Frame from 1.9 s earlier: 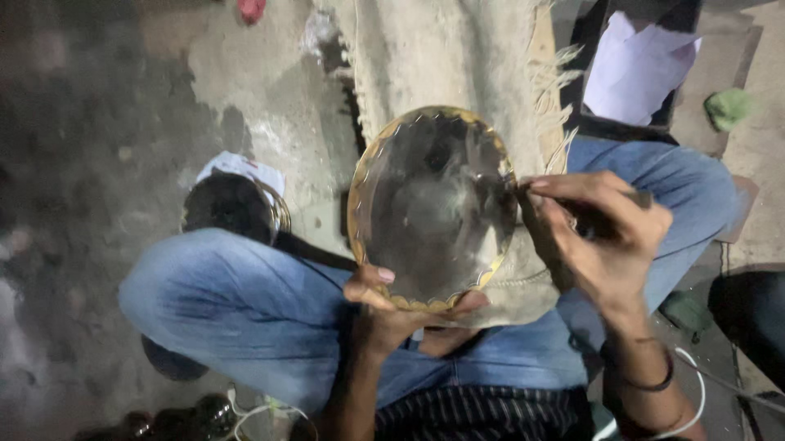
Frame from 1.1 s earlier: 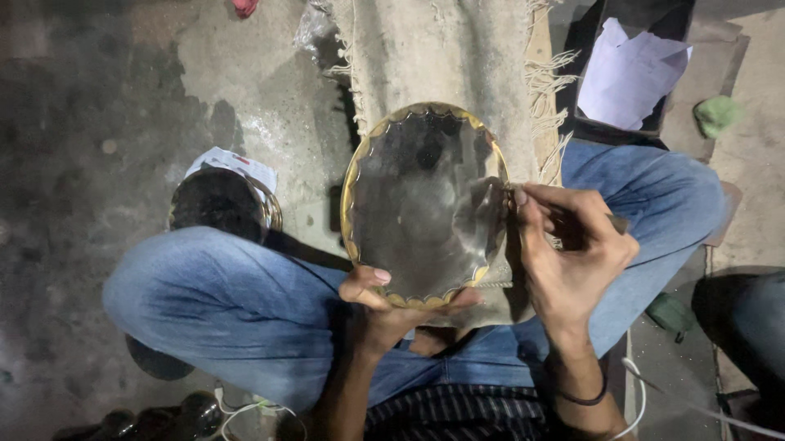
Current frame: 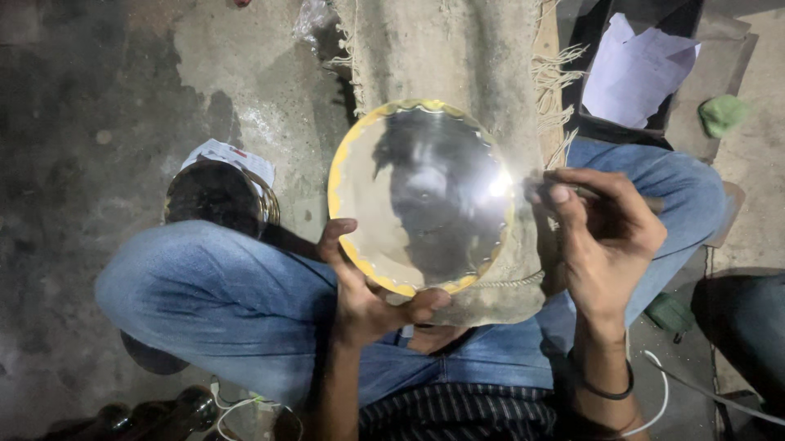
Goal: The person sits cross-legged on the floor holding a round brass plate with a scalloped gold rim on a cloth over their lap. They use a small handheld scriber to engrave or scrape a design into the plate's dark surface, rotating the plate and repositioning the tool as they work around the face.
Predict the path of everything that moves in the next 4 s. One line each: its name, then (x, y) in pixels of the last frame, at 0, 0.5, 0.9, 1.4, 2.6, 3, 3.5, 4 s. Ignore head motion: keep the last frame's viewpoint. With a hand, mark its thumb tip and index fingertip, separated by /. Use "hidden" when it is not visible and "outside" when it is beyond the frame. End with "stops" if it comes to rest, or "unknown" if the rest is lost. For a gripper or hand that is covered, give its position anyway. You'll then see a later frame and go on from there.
round brass plate with scalloped gold rim: (421, 198) (438, 219) (437, 221) (436, 222) (440, 219) (441, 219) (436, 212) (435, 210)
small metal scriber: (591, 194) (584, 189) (581, 187) (583, 183) (587, 210) (590, 206) (596, 209) (583, 214)
left hand: (437, 308)/(350, 219) (468, 337)/(363, 261) (470, 339)/(358, 267) (473, 329)/(371, 262) (477, 331)/(399, 268) (479, 335)/(412, 271) (475, 321)/(390, 263) (468, 316)/(425, 271)
right hand: (557, 185)/(562, 174) (541, 181)/(556, 173) (538, 178)/(549, 167) (538, 191)/(540, 182) (548, 196)/(553, 194) (547, 206)/(549, 194) (553, 203)/(560, 191) (546, 204)/(553, 195)

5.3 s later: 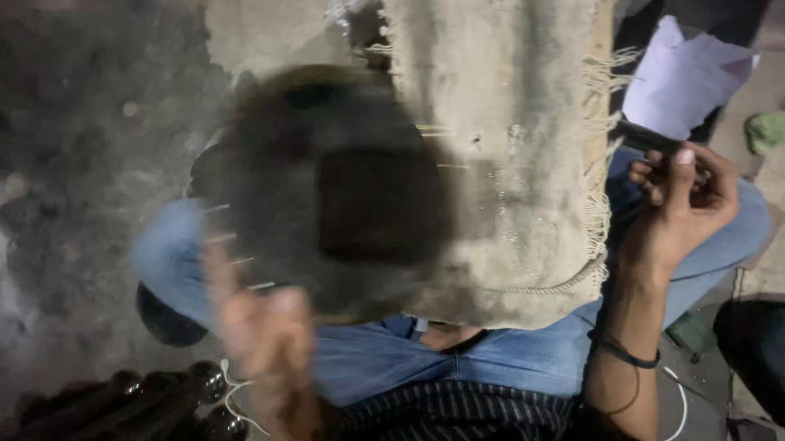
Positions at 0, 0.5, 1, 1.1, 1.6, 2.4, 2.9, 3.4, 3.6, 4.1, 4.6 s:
round brass plate with scalloped gold rim: (325, 196) (53, 277) (143, 339) (141, 338) (168, 328) stops
round brass plate with scalloped gold rim: (235, 178) (235, 178) (235, 178) (235, 178) (235, 178) (225, 189) (119, 213) (108, 90) (317, 45) (630, 159) (736, 267)
small metal scriber: (672, 167) (660, 159) (639, 161) (637, 160) (639, 163) (631, 167) (627, 165) (631, 170) (634, 166) hidden hidden
white paper sheet: hidden (176, 218) (176, 218) (176, 218) (176, 218) (242, 162) (104, 146) (222, 103) (286, 80) outside (681, 71)
left hand: (294, 297)/(209, 221) (76, 330)/(83, 304) (158, 348)/(152, 338) (165, 342)/(151, 335) (172, 295)/(126, 328) (232, 252)/(221, 257) (75, 245)/(58, 244) (17, 99)/outside (142, 6)/outside (647, 40)/(702, 22) (757, 153)/outside
right hand: (686, 148)/(680, 150) (676, 147)/(673, 149) (646, 142)/(645, 142) (644, 141)/(643, 143) (642, 139)/(644, 139) (634, 143)/(634, 142) (633, 141)/(635, 139) (641, 136)/(640, 135) (644, 134)/(644, 132) (667, 148)/(692, 110) (652, 206)/(668, 189)

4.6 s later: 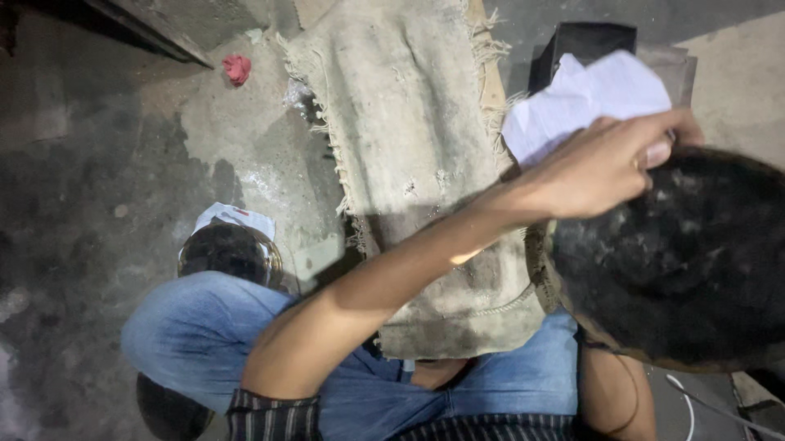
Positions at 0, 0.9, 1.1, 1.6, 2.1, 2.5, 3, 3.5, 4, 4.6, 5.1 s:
round brass plate with scalloped gold rim: (681, 257) (403, 193) (404, 202) (412, 211) (435, 244) (447, 246) (445, 249) (446, 251) (448, 252) (448, 253) (440, 248)
small metal scriber: hidden hidden hidden (607, 170) (571, 198) (562, 193) (561, 193) (559, 192) (561, 187) (559, 182) (563, 201)
white paper sheet: (583, 100) (588, 85) (587, 89) (576, 106) stops
left hand: (660, 156)/(692, 149) (331, 157)/(335, 144) (335, 195)/(329, 169) (380, 268)/(324, 186) (401, 279)/(369, 196) (432, 354)/(371, 207) (432, 373)/(383, 218) (435, 356)/(375, 212) (439, 360)/(376, 221) (439, 361)/(376, 226) (447, 370)/(396, 244)
right hand: (596, 215)/(608, 197) (580, 94)/(611, 63) (613, 94)/(627, 73) (570, 170)/(601, 129) (533, 201)/(542, 176) (518, 196)/(528, 178) (519, 188)/(529, 181) (522, 190)/(524, 182) (527, 201)/(518, 190) (535, 217)/(530, 206) (523, 204)/(528, 190)

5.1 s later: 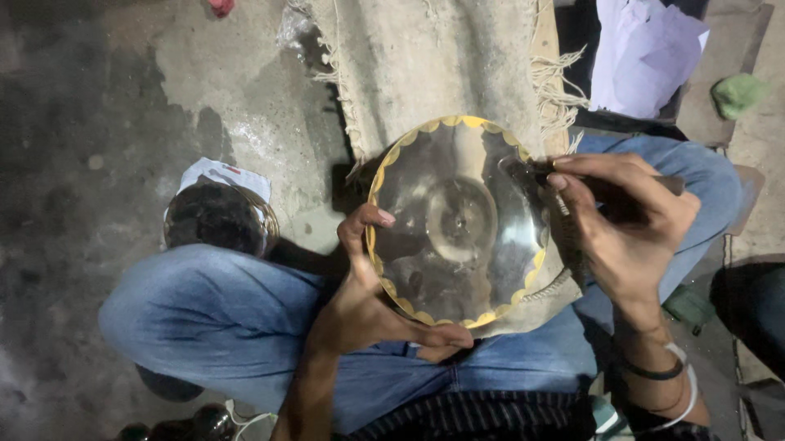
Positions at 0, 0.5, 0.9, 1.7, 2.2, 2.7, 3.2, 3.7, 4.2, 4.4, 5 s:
round brass plate with scalloped gold rim: (457, 222) (459, 220) (459, 219) (453, 216) (453, 218) (455, 217) (451, 215) (446, 215) (446, 212) (445, 214) (438, 210)
small metal scriber: (608, 175) (605, 168) (604, 163) (603, 173) (603, 174) (609, 172) (625, 185) (606, 183) (606, 181) (605, 175) (598, 196)
left hand: (458, 349)/(410, 217) (466, 350)/(459, 292) (465, 349)/(448, 274) (463, 338)/(387, 226) (468, 341)/(387, 225) (468, 343)/(385, 226) (476, 335)/(388, 235) (477, 334)/(382, 234) (477, 338)/(381, 236) (479, 334)/(388, 246) (476, 316)/(379, 258)
right hand: (559, 175)/(567, 160) (558, 159)/(564, 150) (560, 175)/(558, 166) (562, 178)/(573, 158) (559, 171)/(566, 154) (556, 186)/(554, 175) (566, 174)/(576, 165) (558, 170)/(562, 158) (554, 193)/(549, 177) (553, 192)/(558, 175) (550, 187)/(565, 174)

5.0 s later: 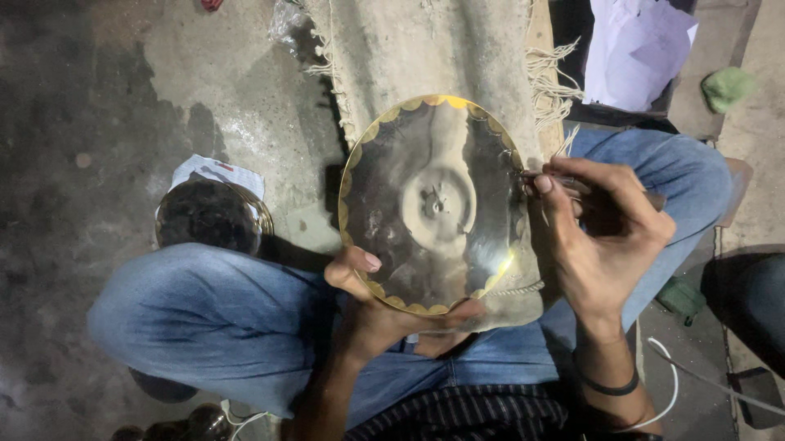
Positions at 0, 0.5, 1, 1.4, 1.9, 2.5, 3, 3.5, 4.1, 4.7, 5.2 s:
small metal scriber: (591, 189) (588, 188) (596, 181) (589, 170) (589, 174) (588, 170) (591, 166) (592, 183) (589, 181) (592, 169) (588, 195)
left hand: (472, 310)/(375, 254) (478, 317)/(374, 244) (465, 323)/(380, 247) (406, 290)/(340, 205) (460, 322)/(448, 302) (466, 331)/(377, 246) (472, 329)/(374, 253) (476, 315)/(396, 267) (481, 321)/(391, 264) (480, 323)/(437, 290) (469, 313)/(467, 286)
right hand: (544, 180)/(559, 168) (549, 183)/(550, 172) (536, 199)/(546, 180) (539, 171)/(547, 158) (545, 174)/(555, 164) (542, 163)/(550, 156) (540, 177)/(540, 166) (549, 179)/(552, 173) (545, 180)/(543, 166) (541, 192)/(539, 177) (547, 189)/(549, 180)

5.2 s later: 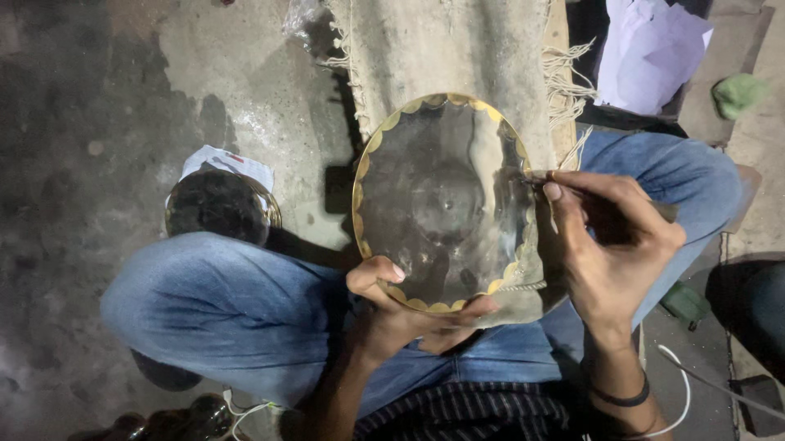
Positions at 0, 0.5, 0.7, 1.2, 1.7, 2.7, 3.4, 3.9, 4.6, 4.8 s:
round brass plate with scalloped gold rim: (443, 203) (442, 201) (441, 200) (445, 210) (431, 194) (446, 224) (455, 226) (454, 225) (453, 224) (443, 221)
small metal scriber: (599, 195) (600, 193) (600, 191) (603, 179) (605, 172) (603, 184) (606, 190) (605, 184) (610, 179) (607, 195)
left hand: (474, 311)/(474, 283) (486, 310)/(410, 261) (488, 312)/(393, 258) (420, 285)/(336, 200) (428, 276)/(450, 293) (467, 328)/(393, 268) (475, 335)/(396, 266) (473, 340)/(446, 314) (466, 333)/(444, 305) (457, 320)/(477, 310)
right hand: (557, 188)/(560, 179) (556, 196)/(554, 181) (549, 201)/(550, 182) (552, 200)/(553, 184) (557, 167)/(562, 159) (552, 185)/(562, 167) (563, 180)/(568, 172) (558, 186)/(557, 171) (557, 186)/(560, 168) (562, 196)/(572, 179)

